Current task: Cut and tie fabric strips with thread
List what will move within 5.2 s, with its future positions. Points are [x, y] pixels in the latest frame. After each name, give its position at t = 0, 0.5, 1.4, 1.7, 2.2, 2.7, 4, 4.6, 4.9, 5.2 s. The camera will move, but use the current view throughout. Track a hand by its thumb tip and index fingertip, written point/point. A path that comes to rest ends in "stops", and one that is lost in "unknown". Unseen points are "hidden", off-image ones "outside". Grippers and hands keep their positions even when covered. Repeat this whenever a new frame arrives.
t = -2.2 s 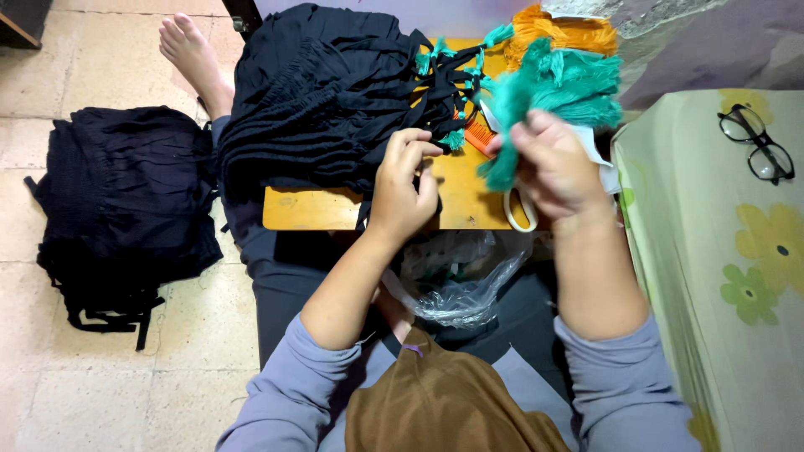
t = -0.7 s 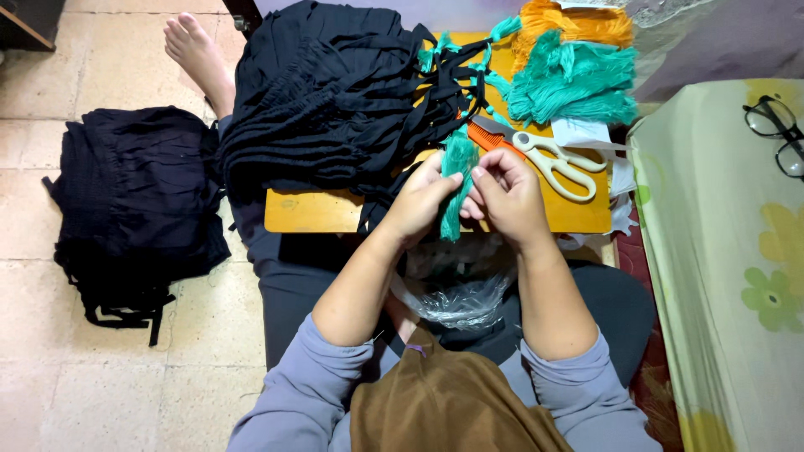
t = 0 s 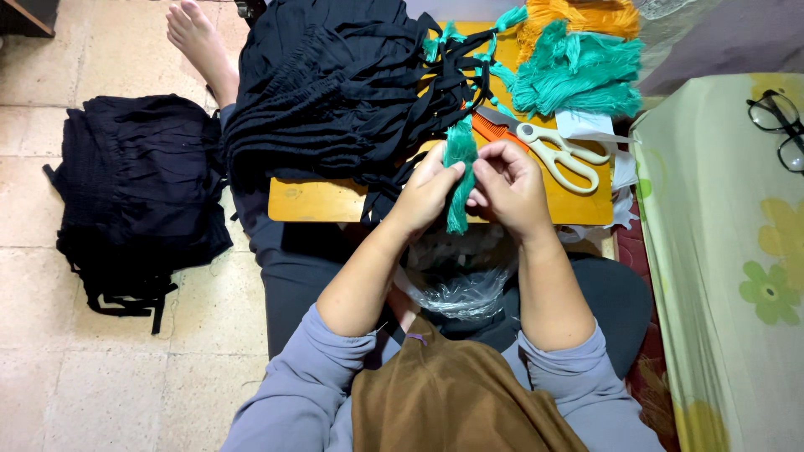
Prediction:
thick teal thread bundle: [460, 180] [462, 180] [460, 177] [438, 168] [429, 174] [446, 177] [459, 183] [455, 180] [446, 174] [431, 171]
thin teal thread bunch: hidden hidden hidden [505, 162] [504, 175] [474, 146] stops
left hand: [461, 164]/[470, 155] [471, 168]/[477, 154] [450, 159]/[460, 146] [429, 145]/[438, 170] [430, 149]/[428, 154] [451, 167]/[460, 156] [466, 169]/[477, 157] [452, 161]/[461, 143] [446, 156]/[448, 151] [430, 147]/[426, 152]
right hand: [478, 163]/[476, 160] [478, 165]/[478, 170] [472, 162]/[472, 165] [513, 147]/[513, 149] [511, 171]/[513, 156] [484, 170]/[483, 159] [474, 167]/[472, 173] [477, 164]/[488, 170] [481, 164]/[488, 172] [488, 159]/[490, 157]

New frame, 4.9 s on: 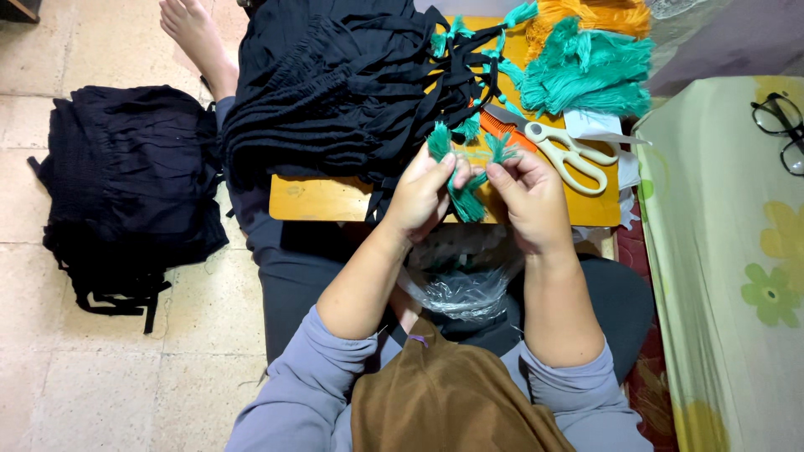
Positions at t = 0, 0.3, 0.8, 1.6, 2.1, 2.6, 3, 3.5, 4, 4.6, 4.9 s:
thick teal thread bundle: [452, 173] [438, 170] [428, 171] [436, 169] [442, 167] [453, 166] [453, 167] [451, 166] [454, 166] [446, 166] [444, 166]
small teal thread tassel: [491, 163] [496, 168] [530, 214] [488, 187] [476, 169] [479, 179] [479, 177] [477, 179] [478, 182] [473, 180] [468, 178]
left hand: [453, 155]/[455, 149] [437, 145]/[433, 151] [430, 144]/[429, 150] [438, 139]/[443, 143] [456, 144]/[457, 142] [483, 165]/[477, 157] [486, 160]/[478, 160] [477, 160]/[471, 163] [477, 160]/[471, 167] [462, 149]/[464, 160] [456, 151]/[460, 161]
right hand: [489, 164]/[496, 172] [498, 158]/[500, 156] [522, 187]/[535, 176] [524, 154]/[524, 151] [479, 176]/[486, 173] [479, 171]/[480, 173] [480, 175]/[482, 173] [486, 170]/[482, 165] [492, 171]/[489, 171] [541, 152]/[543, 155] [645, 160]/[655, 164]

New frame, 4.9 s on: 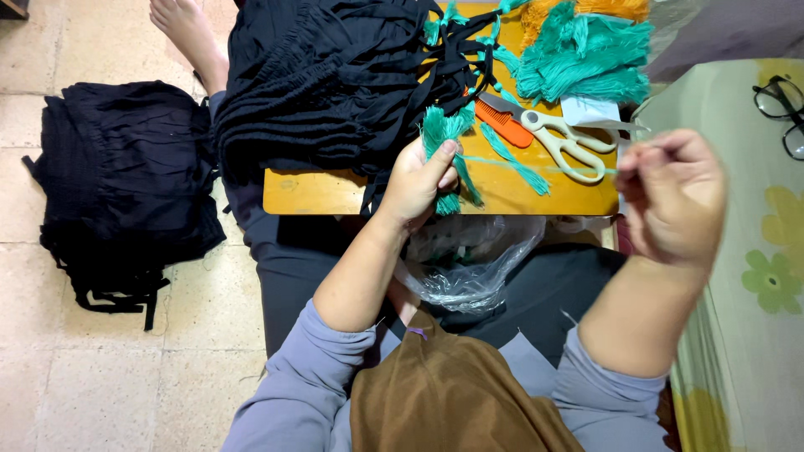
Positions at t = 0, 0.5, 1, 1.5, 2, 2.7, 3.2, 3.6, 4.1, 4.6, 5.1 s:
thick teal thread bundle: [440, 158] [441, 158] [442, 156] [423, 157] [471, 133] [564, 96] [571, 106] stops
small teal thread tassel: [465, 171] [464, 170] [463, 162] [486, 173] [492, 179] [492, 179] [481, 162] [486, 135] [473, 143] [476, 144] [473, 152]
left hand: [452, 143]/[456, 153] [457, 139]/[460, 147] [462, 140]/[461, 142] [440, 132]/[447, 110] [464, 129]/[466, 86] [433, 132]/[441, 114] [434, 136]/[444, 115] [487, 145]/[491, 140] [458, 138]/[471, 150] [464, 146]/[475, 153] [476, 157]/[475, 152]
right hand: [645, 149]/[655, 152] [525, 147]/[529, 146] [456, 179]/[464, 148] [497, 165]/[497, 151] [509, 149]/[480, 129] [583, 103]/[593, 89] [487, 174]/[494, 172] [496, 145]/[497, 144] [474, 146]/[476, 136] [492, 144]/[488, 136] [487, 152]/[485, 155]

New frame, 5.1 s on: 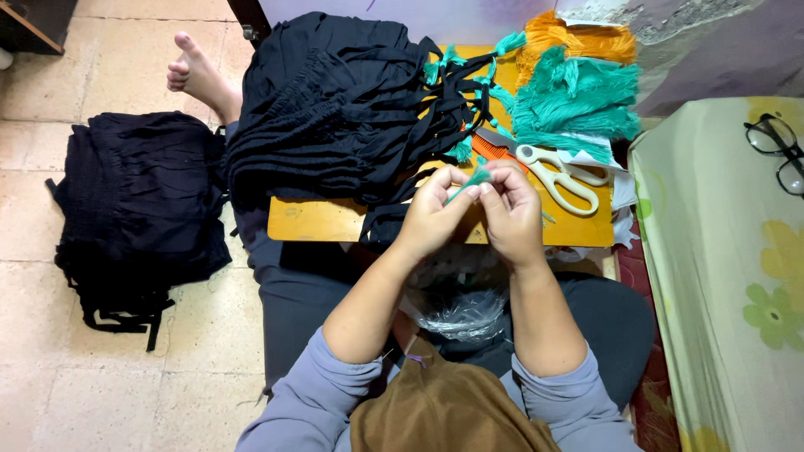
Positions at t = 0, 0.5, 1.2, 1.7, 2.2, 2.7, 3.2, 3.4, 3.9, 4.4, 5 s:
small teal thread tassel: [469, 183] [454, 181] [446, 193] [442, 198] [433, 195] [438, 196] [440, 193] [436, 197] stops
left hand: [473, 187]/[472, 183] [456, 175]/[462, 180] [452, 174]/[456, 176] [451, 173]/[453, 175] [440, 165]/[438, 170] [448, 166]/[446, 169] [450, 168]/[448, 169] [444, 165]/[442, 170] [447, 168]/[444, 170] [435, 161]/[437, 167] [441, 164]/[441, 169]
right hand: [484, 183]/[482, 186] [478, 180]/[479, 188] [480, 184]/[480, 186] [517, 160]/[522, 162] [490, 186]/[490, 184] [458, 175]/[457, 164] [465, 168]/[461, 170] [467, 166]/[464, 168] [468, 168]/[463, 170] [477, 164]/[463, 162] [473, 174]/[468, 176]

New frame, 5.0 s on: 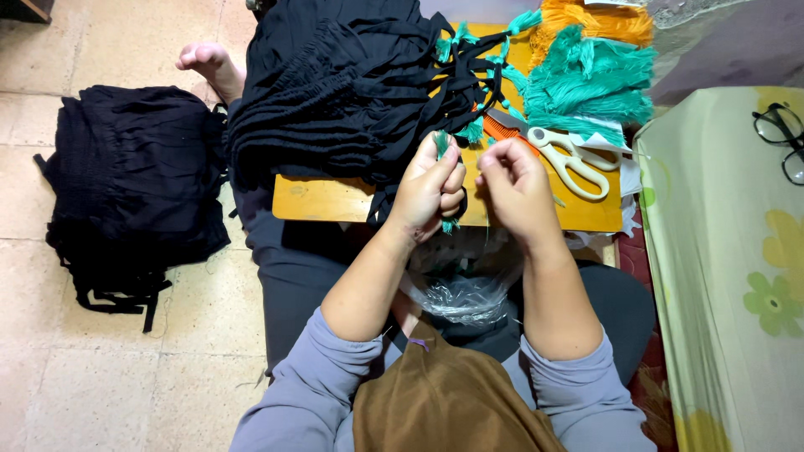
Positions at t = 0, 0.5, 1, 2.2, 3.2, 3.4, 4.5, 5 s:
small teal thread tassel: [443, 180] [447, 182] [440, 177] [476, 173] [476, 143] stops
left hand: [453, 146]/[452, 151] [462, 150]/[462, 153] [448, 138]/[442, 157] [453, 200]/[494, 199] [466, 152]/[470, 181] [469, 151]/[469, 180] [457, 177]/[475, 187] [467, 148]/[478, 115]
right hand: [485, 157]/[480, 159] [473, 162]/[472, 162] [566, 184]/[562, 194] [478, 129]/[465, 126] [491, 150]/[473, 97] [483, 134]/[473, 124] [491, 133]/[482, 116] [472, 141]/[469, 128]

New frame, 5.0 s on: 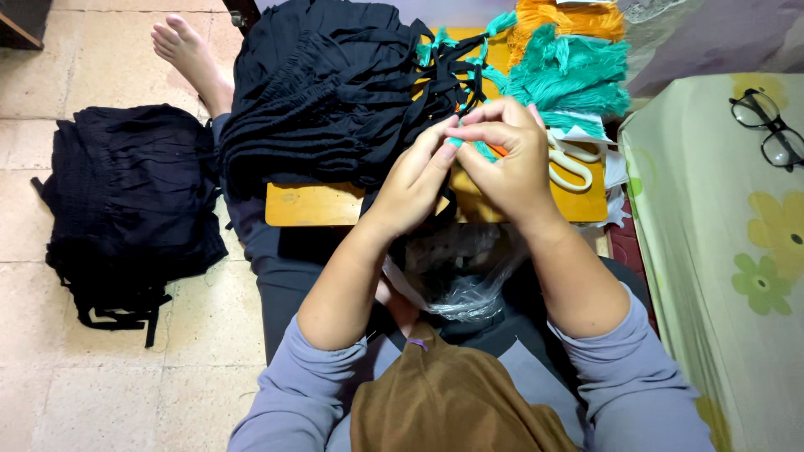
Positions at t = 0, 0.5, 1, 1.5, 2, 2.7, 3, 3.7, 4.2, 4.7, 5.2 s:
small teal thread tassel: [454, 143] [453, 145] [456, 149] [453, 148] [457, 130] [474, 127] [476, 127] [417, 210] [399, 216] [405, 209] [430, 147]
black fabric strap: hidden hidden hidden [446, 203] [446, 203] [440, 190] [437, 188] [374, 128] [364, 123] [369, 133] [383, 142]
left hand: [449, 147]/[457, 115] [452, 147]/[469, 169] [451, 154]/[460, 176] [447, 151]/[449, 177] [440, 140]/[437, 105] [429, 125]/[425, 129] [411, 116]/[433, 97] [361, 97]/[360, 80] [355, 93]/[356, 97] [360, 90]/[385, 111] [369, 91]/[403, 113]
right hand: [453, 140]/[449, 128] [458, 138]/[456, 129] [454, 148]/[448, 141] [461, 138]/[452, 140] [474, 116]/[471, 123] [503, 109]/[499, 111] [509, 109]/[504, 111] [416, 189]/[418, 192] [397, 198]/[400, 201] [409, 188]/[410, 193] [446, 123]/[448, 127]

